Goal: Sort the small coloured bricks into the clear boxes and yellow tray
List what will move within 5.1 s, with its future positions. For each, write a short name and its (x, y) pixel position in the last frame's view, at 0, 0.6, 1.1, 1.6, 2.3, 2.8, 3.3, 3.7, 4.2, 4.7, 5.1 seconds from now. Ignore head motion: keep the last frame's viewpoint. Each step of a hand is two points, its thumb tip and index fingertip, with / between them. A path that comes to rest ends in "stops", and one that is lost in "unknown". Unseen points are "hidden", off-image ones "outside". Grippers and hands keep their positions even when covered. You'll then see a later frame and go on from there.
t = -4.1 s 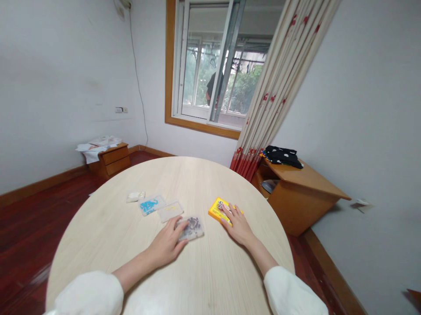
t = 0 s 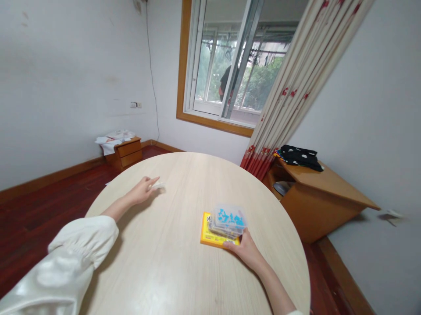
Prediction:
yellow plastic case: (217, 233) (220, 239) (231, 216) (239, 199) stops
clear box for brown bricks: (224, 229) (232, 232) (238, 213) (244, 197) stops
clear box for yellow bricks: (226, 224) (233, 226) (240, 208) (246, 194) stops
clear box for blue bricks: (229, 217) (235, 220) (243, 203) (249, 190) stops
small clear box for cream bricks: (157, 185) (235, 215) (245, 196) (251, 184) (251, 184) (251, 184) (251, 184) (252, 183) (195, 204) (189, 207) (189, 209)
left hand: (160, 187)/(161, 177) (229, 229)/(238, 207) (173, 230)/(174, 214) (172, 229)/(172, 209) (179, 257)/(185, 227) (180, 250)/(186, 226) (150, 207)/(149, 196) (164, 204)/(165, 195) (194, 205)/(200, 203) (192, 208)/(196, 207) (192, 210)/(195, 211)
right hand: (226, 241)/(231, 221) (225, 250)/(229, 222) unknown

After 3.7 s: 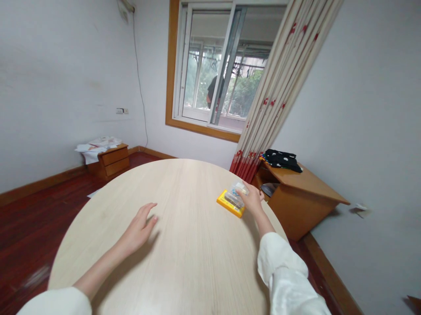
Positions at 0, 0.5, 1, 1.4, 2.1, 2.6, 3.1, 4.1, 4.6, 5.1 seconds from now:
small clear box for cream bricks: (241, 188) (188, 213) (182, 216) (182, 218) (186, 218) (190, 225) (185, 213) (181, 213) (166, 207) (150, 202)
left hand: (155, 216)/(156, 206) (187, 214)/(192, 212) (185, 218)/(188, 216) (185, 219)/(188, 220) (186, 222)/(190, 212) (187, 239)/(193, 218) (181, 221)/(183, 208) (181, 223)/(176, 211) (164, 213)/(159, 204) (149, 209)/(136, 197)
right hand: (238, 188)/(243, 181) (186, 217)/(188, 210) (183, 226)/(183, 210) (183, 228)/(183, 210) (193, 223)/(189, 215) (200, 227)/(194, 224) (199, 219)/(197, 211) (200, 217)/(204, 207) (224, 198)/(227, 188) (236, 193)/(241, 182)

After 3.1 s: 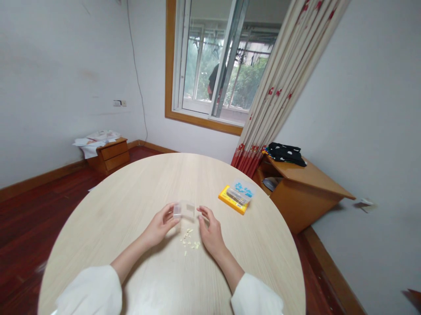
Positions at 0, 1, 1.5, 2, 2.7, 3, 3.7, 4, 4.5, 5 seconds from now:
clear box for blue bricks: (243, 190) (243, 190) (243, 190) (241, 186) (183, 221) (185, 228) (186, 229) (186, 236) (174, 209) (179, 192)
small clear box for cream bricks: (185, 211) (181, 211) (166, 204) (148, 199) stops
left hand: (181, 220)/(183, 206) (181, 221)/(175, 209) (163, 210)/(158, 201) (148, 206)/(134, 193) (186, 222)/(190, 218) (188, 225)/(190, 219) (183, 243)/(190, 215) (180, 257)/(194, 227) (176, 210)/(167, 201) (178, 207)/(167, 194)
right hand: (200, 217)/(198, 208) (201, 215)/(206, 204) (226, 194)/(229, 184) (239, 189)/(244, 177) (186, 230)/(184, 212) (192, 228)/(184, 217) (202, 220)/(197, 221) (206, 218)/(201, 217) (202, 217)/(204, 205) (231, 194)/(239, 182)

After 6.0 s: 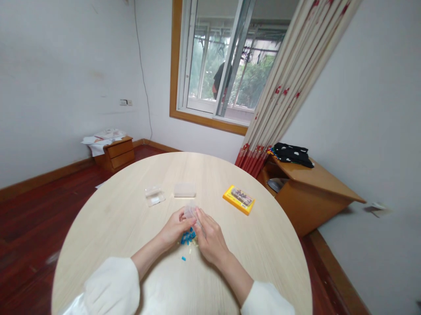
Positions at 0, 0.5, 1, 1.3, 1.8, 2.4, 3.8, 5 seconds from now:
clear box for yellow bricks: (190, 214) (197, 215) (197, 222) (196, 218) (197, 211) (212, 202) (205, 202) (205, 201)
clear box for blue bricks: (185, 190) (185, 190) (185, 190) (185, 190) (185, 190) (185, 190) (178, 193) (177, 196)
left hand: (197, 220)/(198, 213) (196, 219)/(201, 210) (190, 233)/(198, 213) (186, 229)/(194, 205) (193, 218)/(187, 203) (155, 203)/(159, 201) (171, 202)/(177, 200) (173, 210)/(180, 202)
right hand: (196, 224)/(193, 208) (208, 214)/(198, 208) (208, 218)/(204, 218) (210, 212)/(208, 210) (203, 212)/(207, 203) (222, 200)/(224, 194) (213, 215)/(214, 202) (242, 201)/(247, 192)

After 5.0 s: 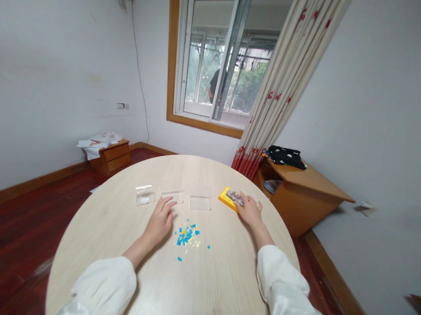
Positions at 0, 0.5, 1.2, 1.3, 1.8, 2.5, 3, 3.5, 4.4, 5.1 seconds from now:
clear box for brown bricks: (236, 198) (187, 221) (188, 224) (186, 222) (190, 236) (194, 226) (231, 215) (206, 201) (205, 200) (209, 196)
clear box for yellow bricks: (200, 202) (200, 202) (200, 202) (200, 202) (200, 202) (200, 202) (200, 202) (200, 202) (200, 202) (185, 189)
clear box for blue bricks: (172, 197) (172, 197) (172, 197) (172, 197) (172, 197) (172, 197) (172, 197) (172, 197) (172, 197) (163, 189)
left hand: (169, 212)/(176, 204) (187, 219)/(192, 212) (189, 222)/(190, 213) (188, 223)/(186, 205) (186, 257)/(200, 229) (191, 236)/(190, 213) (171, 209)/(172, 201) (169, 211)/(172, 203) (164, 206)/(166, 199) (182, 199)/(182, 194)
right hand: (237, 202)/(242, 193) (192, 227)/(192, 212) (203, 219)/(194, 219) (200, 220)/(193, 218) (209, 221)/(202, 214) (206, 212)/(208, 209) (243, 209)/(240, 206) (217, 197)/(214, 194) (202, 208)/(200, 206) (202, 205)/(204, 193)

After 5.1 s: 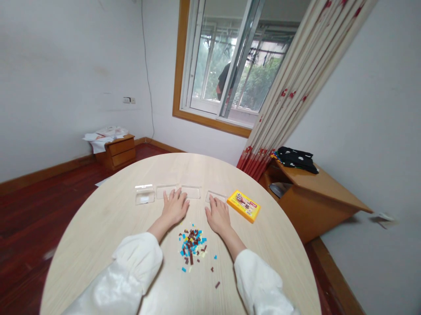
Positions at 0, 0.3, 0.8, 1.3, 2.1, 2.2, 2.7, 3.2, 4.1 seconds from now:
yellow plastic case: (243, 206) (243, 206) (240, 213) (240, 218) (198, 238) (196, 237) (208, 236) (206, 236) hidden
left hand: (187, 201)/(187, 196) (188, 202)/(189, 192) (186, 218)/(186, 207) (205, 249)/(210, 234) (193, 238)/(200, 221) (191, 237)/(199, 219) (184, 263)/(201, 222) (181, 268)/(198, 223) unknown
right hand: (207, 208)/(210, 196) (225, 205)/(227, 193) (239, 220)/(246, 210) (237, 225)/(247, 214) (195, 238)/(200, 218) (200, 236)/(201, 217) (225, 228)/(222, 225) (223, 228)/(220, 223) (246, 199)/(242, 186)

